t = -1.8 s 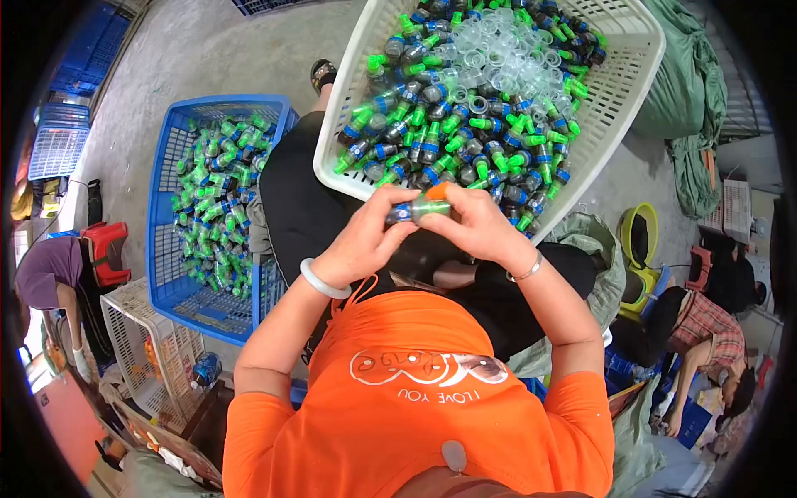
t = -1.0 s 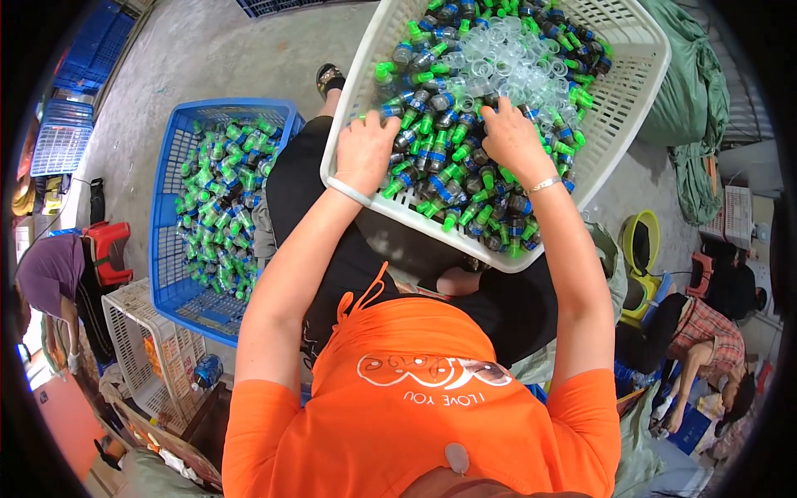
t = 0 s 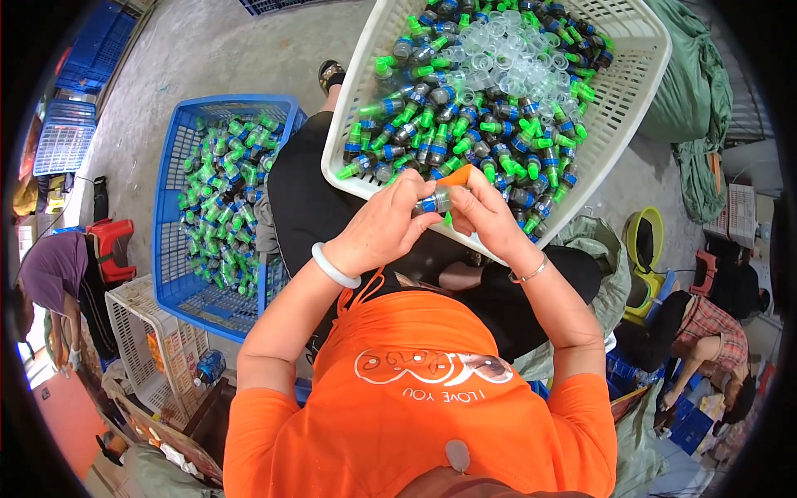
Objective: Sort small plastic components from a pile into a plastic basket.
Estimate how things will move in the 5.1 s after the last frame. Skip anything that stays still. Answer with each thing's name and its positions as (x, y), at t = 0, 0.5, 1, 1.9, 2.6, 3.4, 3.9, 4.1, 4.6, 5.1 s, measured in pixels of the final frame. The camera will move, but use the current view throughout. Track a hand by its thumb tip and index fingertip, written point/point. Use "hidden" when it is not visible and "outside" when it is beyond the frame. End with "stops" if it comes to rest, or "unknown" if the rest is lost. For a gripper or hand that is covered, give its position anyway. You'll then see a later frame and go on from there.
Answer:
small green-tipped bottle: (427, 203) (367, 196) hidden hidden hidden hidden hidden hidden hidden hidden
clear plastic cap: (443, 200) (387, 188) hidden hidden hidden hidden hidden hidden hidden hidden
clear plastic cap: hidden hidden hidden (424, 194) (432, 211) hidden hidden hidden hidden hidden
small green-tipped bottle: hidden hidden hidden hidden hidden hidden hidden (407, 172) (429, 203) (405, 211)
clear plastic cap: hidden hidden hidden hidden hidden hidden (498, 137) (448, 172) (449, 201) (425, 212)
left hand: (435, 216)/(426, 185) (368, 212)/(355, 189) (367, 170)/(370, 147) (411, 221)/(407, 201) (411, 238)/(404, 202) (314, 190)/(308, 175) (410, 171)/(402, 157) (393, 167)/(386, 157) (432, 222)/(424, 191) (401, 230)/(405, 196)
right hand: (453, 199)/(440, 192) (409, 193)/(413, 172) (467, 101)/(481, 87) (433, 192)/(424, 178) (424, 227)/(426, 203) (539, 101)/(556, 94) (500, 142)/(501, 123) (451, 181)/(453, 160) (447, 201)/(445, 188) (417, 218)/(428, 190)

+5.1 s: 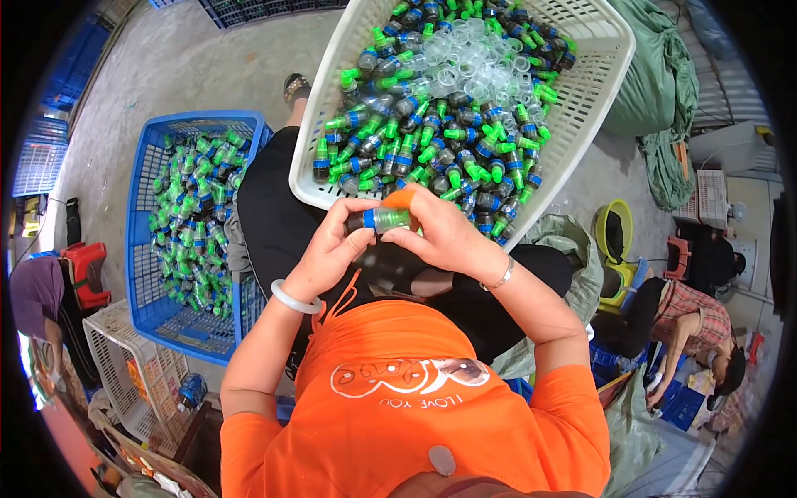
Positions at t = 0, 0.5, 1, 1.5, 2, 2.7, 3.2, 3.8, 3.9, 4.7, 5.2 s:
small green-tipped bottle: (375, 220) (220, 201) hidden hidden hidden hidden hidden hidden hidden hidden hidden
clear plastic cap: (395, 220) (221, 190) hidden hidden hidden hidden hidden hidden hidden hidden hidden
small green-tipped bottle: hidden hidden hidden (410, 183) (412, 198) (209, 209) hidden hidden hidden hidden hidden
clear plastic cap: hidden hidden hidden (429, 178) (433, 197) hidden hidden hidden hidden hidden hidden
small green-tipped bottle: hidden hidden hidden hidden hidden hidden hidden (368, 193) (370, 193) (383, 216) (282, 185)
clear plastic cap: hidden hidden hidden hidden hidden hidden hidden (405, 189) (411, 185) (398, 214) (300, 180)
left hand: (372, 240)/(375, 206) (232, 219)/(222, 201) (405, 164)/(395, 153) (411, 197)/(408, 182) (410, 213)/(407, 185) (212, 212)/(198, 201) (359, 169)/(354, 158) (361, 183)/(356, 172) (355, 188)/(348, 173) (374, 212)/(380, 205) (281, 195)/(274, 181)
right hand: (387, 227)/(397, 198) (481, 130)/(495, 112) (517, 111)/(522, 106) (440, 178)/(432, 164) (425, 212)/(425, 186) (502, 99)/(515, 98) (517, 120)/(521, 114) (421, 184)/(414, 174) (425, 184)/(417, 175) (404, 230)/(402, 200) (432, 136)/(445, 120)

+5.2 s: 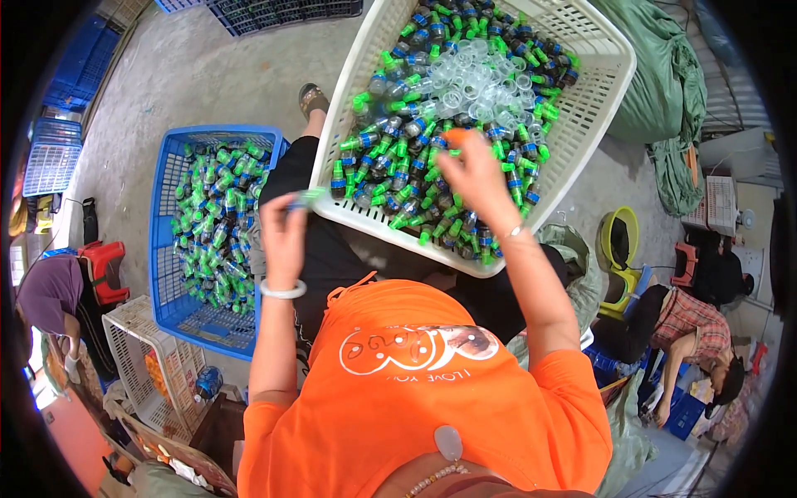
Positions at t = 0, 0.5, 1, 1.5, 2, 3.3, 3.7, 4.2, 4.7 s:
clear plastic cap: hidden hidden (428, 158) (405, 204) hidden hidden hidden hidden hidden
small green-tipped bottle: hidden hidden hidden hidden hidden (378, 166) (396, 195) (393, 201) (389, 217)
clear plastic cap: hidden hidden hidden hidden hidden (419, 170) (414, 189) (410, 198) (406, 214)
left hand: (300, 210)/(293, 197) (387, 169)/(379, 158) (384, 177)/(376, 163) (385, 182)/(385, 180) (381, 200)/(381, 187) (367, 158)/(367, 149) (385, 193)/(387, 194) (387, 202)/(381, 194) (385, 225)/(378, 209)
right hand: (436, 159)/(449, 143) (467, 117)/(475, 100) (430, 166)/(433, 147) (407, 217)/(407, 196) (391, 221)/(402, 236) (416, 183)/(423, 157) (413, 205)/(414, 176) (410, 214)/(410, 184) (393, 225)/(390, 205)

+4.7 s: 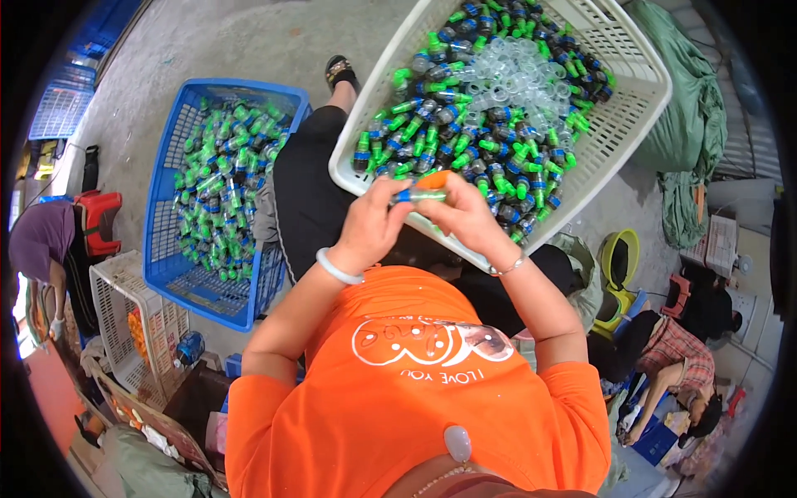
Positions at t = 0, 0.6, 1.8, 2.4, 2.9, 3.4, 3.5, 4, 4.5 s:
small green-tipped bottle: hidden hidden (411, 188) (418, 200) (240, 197) hidden hidden hidden hidden
clear plastic cap: hidden hidden (428, 184) (431, 201) hidden hidden hidden hidden hidden
clear plastic cap: hidden hidden hidden hidden hidden hidden (461, 147) (423, 192) hidden
left hand: (409, 203)/(405, 185) (298, 198)/(293, 186) (400, 176)/(406, 181) (408, 188)/(410, 189) (254, 191)/(246, 185) (384, 178)/(383, 164) (382, 174)/(378, 162) (402, 171)/(401, 182) (393, 192)/(389, 198)
right hand: (418, 204)/(416, 184) (471, 117)/(484, 105) (435, 196)/(436, 167) (418, 218)/(425, 191) (449, 103)/(470, 89) (464, 120)/(471, 107) (461, 151)/(462, 135) (417, 190)/(420, 174) (398, 206)/(402, 204)

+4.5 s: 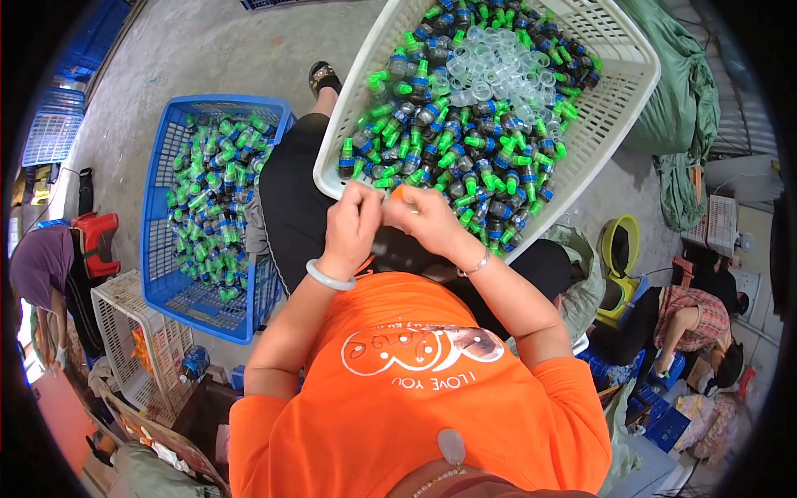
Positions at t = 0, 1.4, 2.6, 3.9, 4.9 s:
small green-tipped bottle: hidden (394, 158) (232, 222) hidden hidden
small green-tipped bottle: hidden hidden hidden (406, 168) (326, 196)
clear plastic cap: hidden hidden hidden (416, 158) (342, 189)
left hand: (378, 198)/(374, 204) (384, 147)/(383, 145) (234, 224)/(225, 215) (393, 163)/(406, 162) (323, 203)/(318, 191)
right hand: (384, 211)/(389, 209) (441, 157)/(449, 140) (460, 103)/(458, 87) (413, 173)/(412, 152) (394, 175)/(400, 154)

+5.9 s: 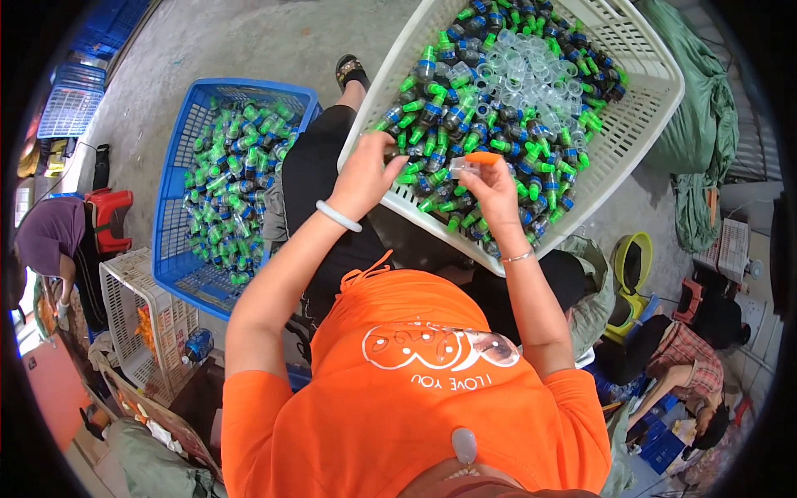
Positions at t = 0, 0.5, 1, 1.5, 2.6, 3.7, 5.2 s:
small green-tipped bottle: (390, 152) (428, 186) (424, 198) (367, 203) hidden hidden hidden
clear plastic cap: (461, 168) (443, 182) (434, 197) (383, 196) hidden hidden hidden
small green-tipped bottle: hidden hidden hidden hidden (414, 137) (427, 195) hidden
left hand: (400, 153)/(393, 141) (426, 192)/(421, 183) (423, 213)/(418, 187) (368, 217)/(357, 195) (423, 147)/(415, 130) (422, 215)/(431, 190) (426, 157)/(430, 157)
right hand: (461, 173)/(467, 154) (447, 183)/(449, 171) (429, 193)/(427, 186) (409, 206)/(410, 185) (495, 117)/(493, 102) (437, 179)/(440, 190) (466, 170)/(465, 165)

